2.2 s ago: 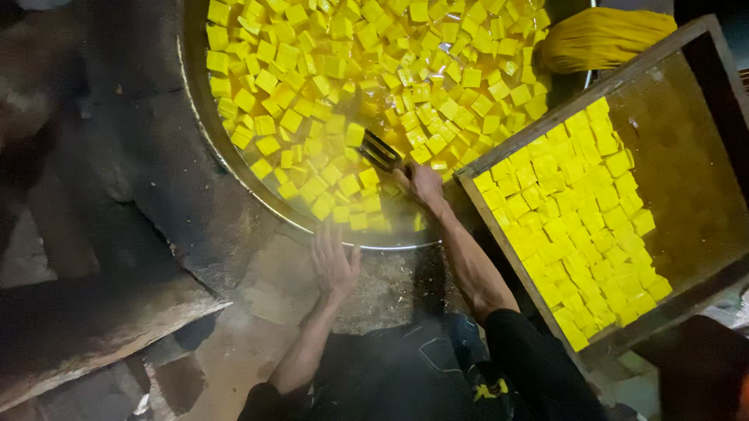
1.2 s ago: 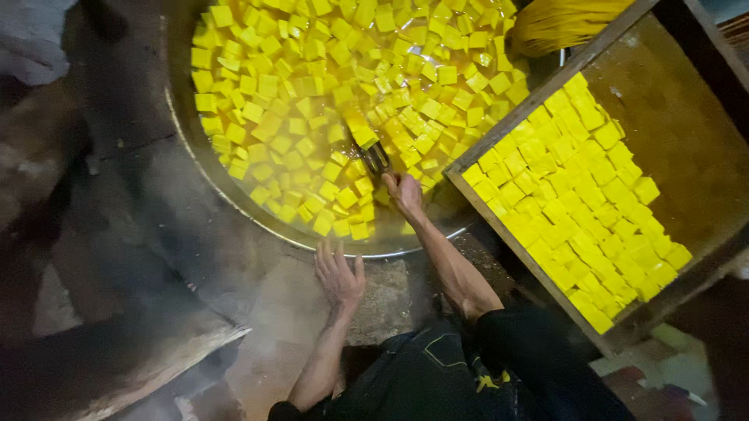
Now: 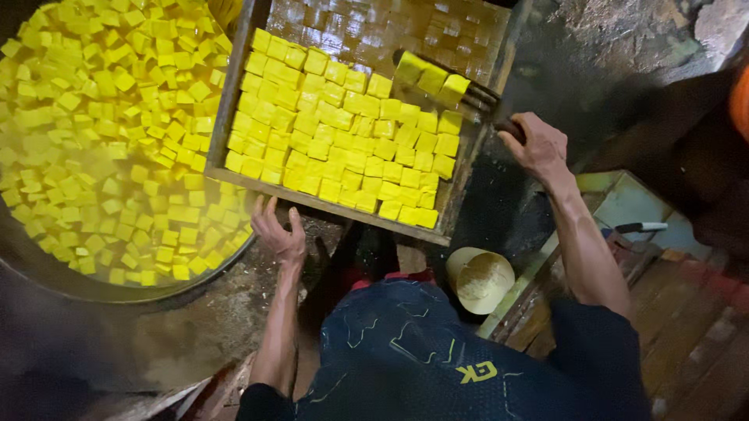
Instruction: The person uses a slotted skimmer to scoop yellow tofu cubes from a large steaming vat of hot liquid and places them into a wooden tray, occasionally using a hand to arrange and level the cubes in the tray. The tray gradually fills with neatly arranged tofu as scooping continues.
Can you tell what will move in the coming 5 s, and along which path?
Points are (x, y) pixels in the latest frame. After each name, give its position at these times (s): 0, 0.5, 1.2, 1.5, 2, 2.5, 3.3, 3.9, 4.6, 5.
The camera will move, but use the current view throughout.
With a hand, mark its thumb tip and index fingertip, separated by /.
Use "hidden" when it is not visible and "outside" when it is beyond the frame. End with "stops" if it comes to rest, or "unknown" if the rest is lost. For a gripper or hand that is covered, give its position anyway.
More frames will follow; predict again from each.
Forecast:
black slotted skimmer: (466, 94) (532, 127) (533, 194) (425, 120) (189, 199) (166, 183) (420, 133) (539, 200) (496, 142) (214, 183)
scoop of yellow tofu cubes: (432, 80) (427, 96) (418, 86) (418, 86) (418, 86) (418, 86) (418, 86) hidden hidden hidden
scoop of yellow tofu cubes: hidden hidden hidden hidden hidden hidden (396, 74) (463, 106) (432, 92) (432, 92)
left hand: (294, 210)/(273, 198) (441, 103)/(435, 80) (400, 144)/(398, 110) (242, 197)/(211, 186) (211, 254)/(180, 253) (228, 259)/(202, 256) (219, 235)/(194, 229) (461, 123)/(459, 90) (274, 158)/(273, 134) (191, 270)/(159, 269)
right hand: (502, 136)/(512, 121) (525, 182)/(530, 177) (528, 244)/(528, 244) (442, 180)/(441, 187) (210, 207)/(234, 208) (177, 191)/(188, 179) (437, 182)/(444, 182) (535, 247)/(531, 252) (504, 199)/(501, 204) (266, 196)/(280, 196)

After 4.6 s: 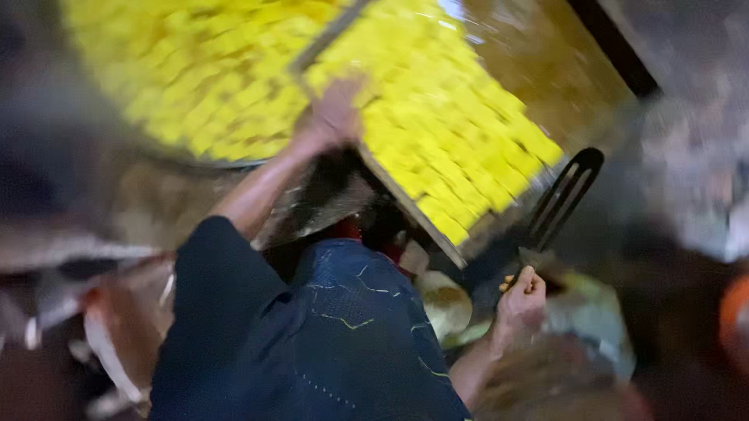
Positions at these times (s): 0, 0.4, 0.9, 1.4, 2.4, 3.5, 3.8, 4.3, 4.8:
black slotted skimmer: (552, 216) (286, 93) (248, 94) (253, 75) (258, 71) (252, 65) (262, 56) (250, 48) (256, 62)
scoop of yellow tofu cubes: hidden hidden hidden hidden (235, 43) (231, 27) (235, 31) (232, 10) (236, 33)
left hand: (357, 107)/(370, 84) (215, 158)/(185, 139) (242, 169)/(214, 151) (249, 177)/(222, 159) (242, 170)/(212, 151) (244, 177)/(215, 161) stops
right hand: (528, 267)/(520, 269) (329, 137)/(338, 143) (242, 102)/(267, 114) (249, 88)/(273, 91) (253, 79)/(276, 90) (253, 80)/(270, 90) (269, 82)/(282, 89) (251, 68)/(268, 75) (254, 85)/(271, 88)

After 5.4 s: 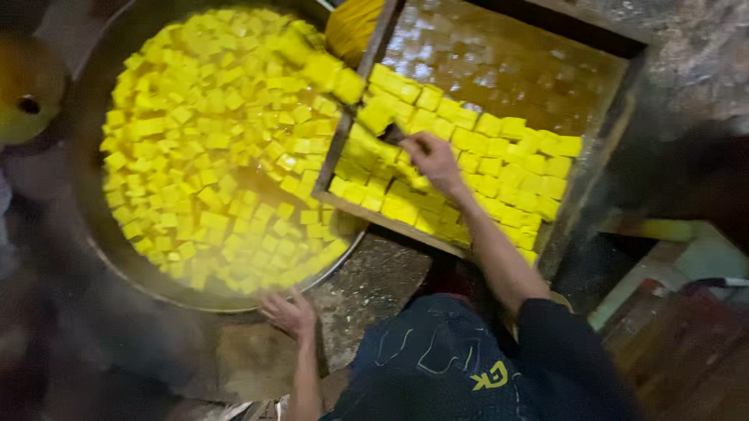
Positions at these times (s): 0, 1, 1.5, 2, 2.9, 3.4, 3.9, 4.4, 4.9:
black slotted skimmer: (363, 105) (543, 115) (571, 135) (310, 188) (262, 219) (261, 210) (271, 196) (241, 173) (495, 96)
scoop of yellow tofu cubes: (334, 80) (423, 78) (406, 62) stops
scoop of yellow tofu cubes: hidden hidden hidden hidden (230, 205) (238, 200) (255, 183) (224, 154) (474, 79)
left hand: (295, 285)/(268, 282) (413, 59)/(403, 44) (449, 87)/(436, 67) (180, 290)/(138, 306) (283, 287)/(253, 289) (287, 290)/(257, 293) (281, 290)/(256, 293) (279, 290)/(250, 293) (278, 248)/(253, 243)
right hand: (404, 144)/(406, 145) (574, 165)/(592, 166) (588, 192)/(600, 193) (363, 221)/(368, 221) (273, 227)/(290, 212) (281, 228)/(296, 221) (276, 210)/(292, 204) (273, 203)/(282, 200) (531, 130)/(541, 126)

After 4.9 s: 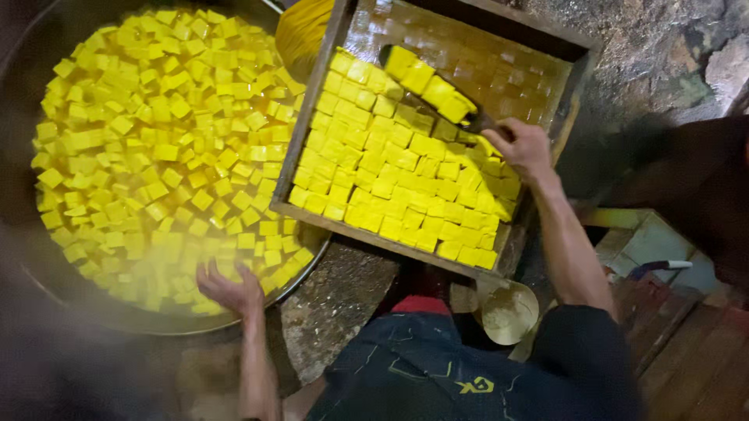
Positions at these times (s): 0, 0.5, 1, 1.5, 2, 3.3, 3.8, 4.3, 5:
black slotted skimmer: (451, 101) (477, 110) (510, 110) (255, 224) (205, 226) (232, 183) (535, 135) (578, 110) (618, 277)
scoop of yellow tofu cubes: (428, 84) (446, 111) (437, 99) stops
scoop of yellow tofu cubes: hidden hidden hidden hidden hidden (200, 158) (510, 114) (509, 119) (501, 117)
left hand: (238, 261)/(209, 258) (359, 107)/(345, 82) (402, 133)/(405, 104) (200, 312)/(169, 312) (239, 299)/(207, 301) (237, 305)/(209, 306) (262, 265)/(240, 262) (476, 125)/(471, 100) (524, 128)/(525, 110)
right hand: (485, 134)/(495, 130) (504, 145)/(521, 138) (536, 159)/(552, 150) (298, 233)/(308, 237) (218, 239)/(241, 232) (277, 219)/(287, 208) (579, 168)/(586, 162) (601, 162)/(614, 154) (615, 321)/(612, 325)

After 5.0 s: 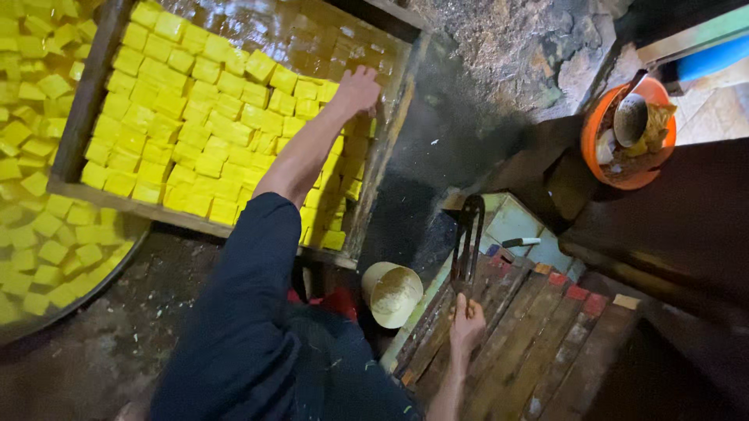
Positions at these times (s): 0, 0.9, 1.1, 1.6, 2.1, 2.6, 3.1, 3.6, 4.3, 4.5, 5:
black slotted skimmer: (466, 255) (95, 210) (78, 217) (31, 202) outside outside (232, 38) (262, 10) outside (93, 107) (113, 209)
scoop of yellow tofu cubes: (348, 96) (312, 83) (312, 83) (312, 83) (312, 83) (312, 83) hidden hidden hidden hidden hidden
scoop of yellow tofu cubes: hidden hidden hidden hidden outside outside (188, 13) (195, 2) stops
left hand: (375, 110)/(376, 92) (48, 283)/(7, 283) (58, 287)/(16, 287) (79, 291)/(44, 289) (83, 293)/(47, 290) (72, 297)/(41, 295) (52, 282)/(20, 279) (91, 43)/(62, 11) (54, 175)/(39, 137) outside (93, 296)/(46, 297)
right hand: (462, 295)/(462, 299) (134, 212)/(162, 203) (109, 224)/(134, 215) (58, 211)/(70, 193) outside/(27, 235) outside/(7, 210) (276, 74)/(292, 71) (289, 64)/(303, 59) (271, 72)/(285, 73) (168, 149)/(176, 148) (140, 219)/(168, 207)

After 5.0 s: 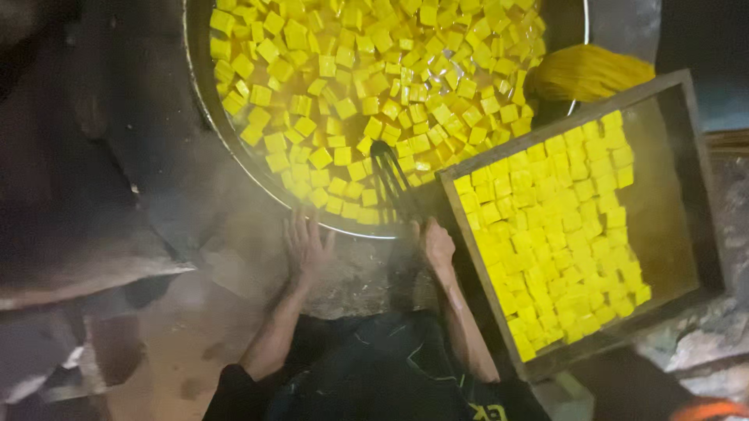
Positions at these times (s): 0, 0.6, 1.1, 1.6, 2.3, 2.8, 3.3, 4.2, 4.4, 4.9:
black slotted skimmer: (397, 191) (383, 146) (370, 135) (382, 151) (418, 120) (625, 249) (627, 246) (463, 176) (393, 178) (380, 136)
scoop of yellow tofu cubes: hidden (372, 102) (358, 103) (386, 142) (438, 82) (643, 228) (625, 229) (634, 224) stops
left hand: (332, 231)/(311, 205) (337, 237)/(317, 215) (335, 238)/(315, 216) (333, 240)/(314, 219) (316, 234)/(300, 214) (392, 230)/(383, 209) (423, 253)/(418, 232) (345, 215)/(325, 194) (340, 220)/(319, 197) (344, 233)/(326, 210)
right hand: (409, 217)/(425, 222) (386, 172)/(400, 173) (372, 159)/(387, 165) (389, 188)/(398, 192) (423, 175)/(418, 172) (622, 285)/(618, 290) (612, 284)/(625, 291) (474, 231)/(465, 235) (412, 211)/(416, 218) (379, 152)/(393, 155)

